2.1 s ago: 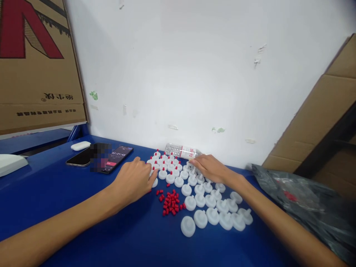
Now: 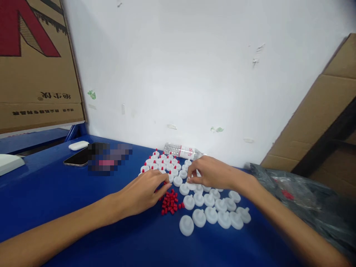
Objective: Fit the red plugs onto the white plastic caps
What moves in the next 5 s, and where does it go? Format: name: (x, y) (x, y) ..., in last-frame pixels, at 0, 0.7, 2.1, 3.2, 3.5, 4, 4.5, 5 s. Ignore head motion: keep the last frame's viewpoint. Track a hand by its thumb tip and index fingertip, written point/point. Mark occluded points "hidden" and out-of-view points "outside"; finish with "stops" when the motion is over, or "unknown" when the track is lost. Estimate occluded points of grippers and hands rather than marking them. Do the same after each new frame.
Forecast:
white plastic cap: hidden hidden (167, 183) (198, 150) (211, 166) (212, 174) stops
left hand: (170, 185)/(168, 188) (166, 184)/(170, 186) (166, 179)/(169, 178) (168, 175)/(161, 184) (168, 188)/(167, 193) (166, 187)/(169, 192) stops
right hand: (190, 182)/(190, 182) (193, 182)/(191, 185) (184, 173)/(184, 177) (196, 153)/(193, 149) (206, 168)/(208, 167) (214, 180)/(212, 178) stops

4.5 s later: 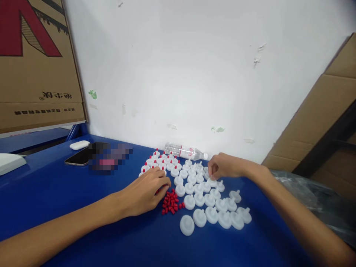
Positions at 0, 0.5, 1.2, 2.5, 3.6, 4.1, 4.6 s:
white plastic cap: hidden hidden (165, 176) (169, 173) (176, 173) hidden hidden
left hand: (167, 186)/(170, 191) (167, 185)/(170, 190) (166, 182)/(170, 186) (168, 169)/(158, 184) (165, 186)/(167, 188) (165, 185)/(167, 188) (164, 181)/(169, 185)
right hand: (214, 180)/(212, 178) (213, 179)/(212, 178) (190, 163)/(189, 163) (174, 175)/(174, 183) (176, 173)/(179, 182) (179, 170)/(174, 163) (181, 166)/(176, 161)

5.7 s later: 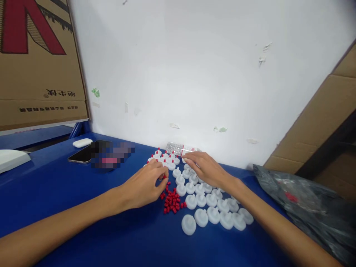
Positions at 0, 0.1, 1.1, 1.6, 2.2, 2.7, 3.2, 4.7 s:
white plastic cap: hidden hidden (163, 170) (172, 173) (192, 154) (187, 156) (190, 160) hidden
white plastic cap: hidden hidden hidden hidden hidden (153, 172) (153, 172) (164, 153)
left hand: (167, 178)/(166, 183) (168, 185)/(170, 185) (162, 161)/(155, 168) (168, 165)/(161, 180) (172, 185)/(169, 186) (156, 163)/(153, 164) (155, 166)/(153, 169) (161, 149)/(156, 154)
right hand: (187, 161)/(182, 161) (186, 164)/(180, 165) (180, 169)/(174, 157) (168, 182)/(167, 176) (188, 155)/(190, 153) (182, 155)/(182, 151) (189, 157)/(189, 153) (162, 164)/(164, 160)

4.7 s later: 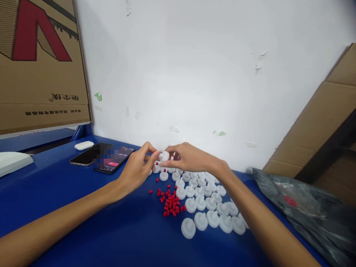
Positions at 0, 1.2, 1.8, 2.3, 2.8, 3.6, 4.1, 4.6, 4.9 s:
white plastic cap: (164, 156) (199, 146) (232, 181) (228, 188) stops
white plastic cap: (164, 176) (164, 176) hidden hidden (163, 179) (183, 184) (188, 195) (246, 172) (246, 188)
small red plug: hidden hidden hidden hidden (164, 173) (175, 184) hidden hidden hidden
left hand: (161, 152)/(156, 157) (164, 158)/(153, 173) (169, 183)/(171, 187) (169, 184)/(173, 184) (164, 173)/(166, 173) (173, 180)/(174, 184) (176, 186)/(167, 204) (170, 179)/(171, 184) (172, 181)/(173, 181)
right hand: (162, 167)/(164, 163) (198, 151)/(194, 149) (228, 175)/(228, 176) (226, 181)/(227, 181) (224, 168)/(227, 171) (178, 192)/(178, 177) (194, 199)/(192, 188) (242, 170)/(244, 169) (245, 183)/(247, 185)

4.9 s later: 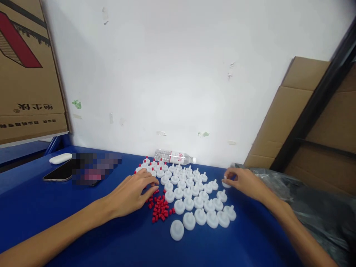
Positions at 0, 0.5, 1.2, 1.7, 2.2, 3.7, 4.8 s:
white plastic cap: (226, 183) (222, 190) (223, 190) (223, 190) (223, 190) hidden hidden
white plastic cap: (134, 178) (136, 178) (154, 194) (178, 215) (226, 168) hidden hidden
white plastic cap: hidden (153, 174) (153, 174) (153, 174) (154, 174) (165, 179) (221, 165)
left hand: (157, 186)/(159, 186) (140, 168)/(133, 172) (171, 211)/(168, 211) (170, 212)/(163, 224) (152, 178)/(150, 184) (161, 182)/(156, 183) (147, 164)/(141, 174)
right hand: (226, 179)/(227, 180) (219, 178)/(221, 184) (180, 250)/(180, 197) (174, 222)/(172, 208) (222, 167)/(223, 166) (205, 184)/(200, 171) (219, 167)/(217, 160)

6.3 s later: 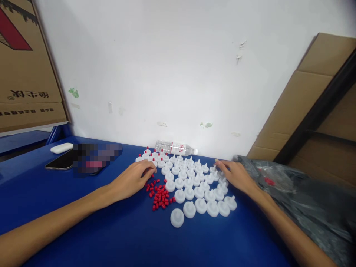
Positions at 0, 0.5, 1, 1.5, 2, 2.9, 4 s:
white plastic cap: (154, 164) (154, 164) (151, 170) (166, 173) (177, 206) (226, 164) (223, 167)
white plastic cap: hidden hidden hidden hidden (150, 159) (150, 159) (151, 170)
small red plug: hidden (153, 159) (151, 164) (159, 170) hidden hidden hidden
left hand: (155, 169)/(156, 173) (150, 164)/(154, 158) (153, 164)/(151, 167) (160, 173)/(158, 174) (170, 201)/(167, 204) (157, 176)/(159, 177) (155, 165)/(153, 165)
right hand: (217, 161)/(215, 168) (217, 161)/(211, 166) (218, 160)/(212, 164) (202, 174)/(199, 160) (170, 213)/(170, 197) (226, 161)/(226, 162) (226, 156)/(222, 162)

